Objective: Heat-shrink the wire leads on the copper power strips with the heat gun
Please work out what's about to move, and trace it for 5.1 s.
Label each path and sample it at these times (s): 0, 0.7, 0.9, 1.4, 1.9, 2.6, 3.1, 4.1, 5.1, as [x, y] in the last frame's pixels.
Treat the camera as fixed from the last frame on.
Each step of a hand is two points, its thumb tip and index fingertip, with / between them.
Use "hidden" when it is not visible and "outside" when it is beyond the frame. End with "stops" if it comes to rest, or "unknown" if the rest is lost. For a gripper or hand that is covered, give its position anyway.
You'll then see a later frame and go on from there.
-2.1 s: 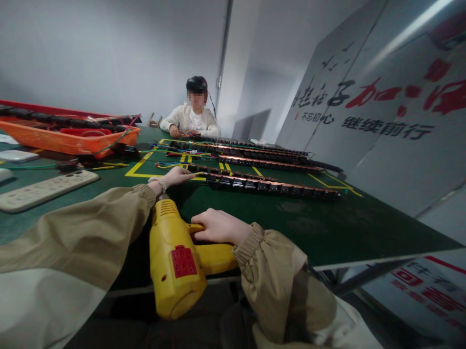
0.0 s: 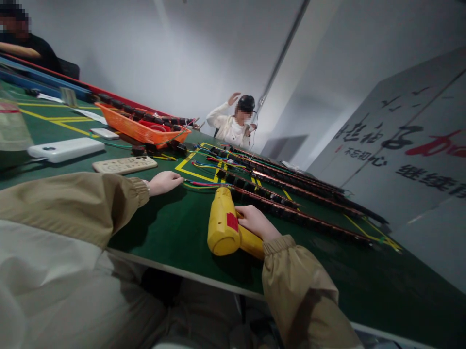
yellow heat gun: hidden [182, 221] [182, 220] [217, 225] [233, 222] [229, 219] [229, 219] [204, 220] [209, 225]

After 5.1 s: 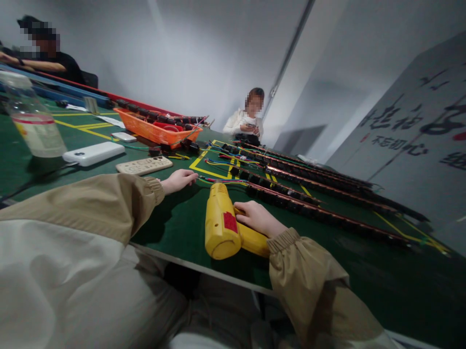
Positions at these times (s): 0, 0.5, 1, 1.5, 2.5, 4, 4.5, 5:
yellow heat gun: [226, 223] [248, 220] [239, 217] [209, 217] [224, 220] [243, 217] stops
right hand: [234, 216]/[237, 216] [260, 215]/[260, 216] [252, 214]/[252, 214] [224, 211]/[226, 208] [236, 216]/[237, 215] [253, 214]/[254, 214] stops

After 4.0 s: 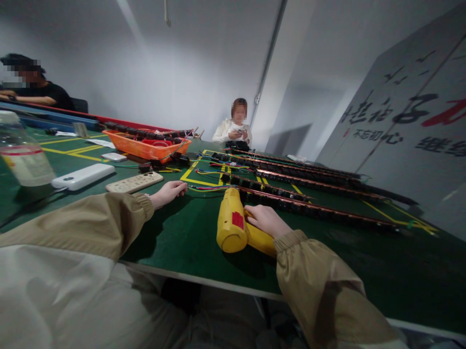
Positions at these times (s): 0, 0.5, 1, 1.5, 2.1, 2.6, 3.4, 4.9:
yellow heat gun: [235, 222] [236, 222] [235, 223] [216, 225] [189, 227] [212, 228] [238, 222] [193, 229]
right hand: [245, 217]/[246, 217] [247, 216]/[248, 215] [245, 218]/[246, 217] [228, 219]/[229, 219] [203, 219]/[206, 217] [223, 222]/[225, 221] [249, 218]/[249, 220] [206, 222]/[211, 220]

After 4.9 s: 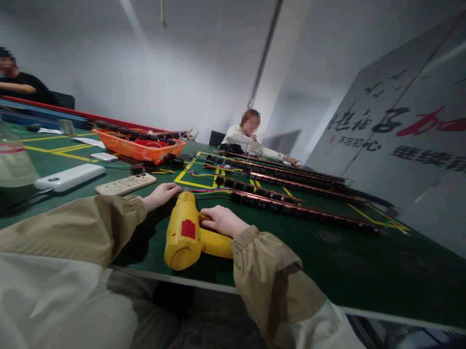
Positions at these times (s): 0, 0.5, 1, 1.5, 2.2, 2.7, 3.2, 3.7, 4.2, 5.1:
yellow heat gun: [187, 231] [188, 231] [186, 230] [189, 230] [215, 229] [231, 224] [211, 225] [191, 229] [193, 232] [228, 222]
right hand: [200, 224]/[206, 222] [202, 223]/[207, 222] [172, 243]/[188, 219] [168, 266]/[194, 215] [241, 253]/[245, 236] [255, 247]/[259, 235] [237, 251]/[241, 237] [216, 257]/[225, 239] [218, 257]/[228, 241] [249, 245]/[258, 236]

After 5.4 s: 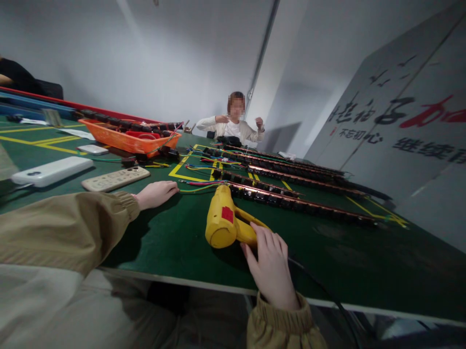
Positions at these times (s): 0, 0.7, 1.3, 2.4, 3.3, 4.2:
yellow heat gun: [224, 217] [196, 226] [188, 231] [226, 217] [196, 230] [210, 227]
right hand: [247, 241]/[250, 226] [224, 251]/[225, 229] [214, 254]/[217, 233] [245, 240]/[250, 227] [223, 253]/[224, 233] [233, 248]/[236, 231]

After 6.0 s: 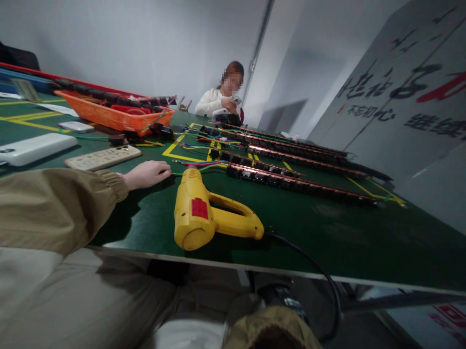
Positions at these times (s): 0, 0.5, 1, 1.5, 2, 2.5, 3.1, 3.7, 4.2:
yellow heat gun: [198, 210] [198, 210] [191, 211] [187, 209] [188, 209] [230, 199] [226, 198] [204, 205] [193, 213]

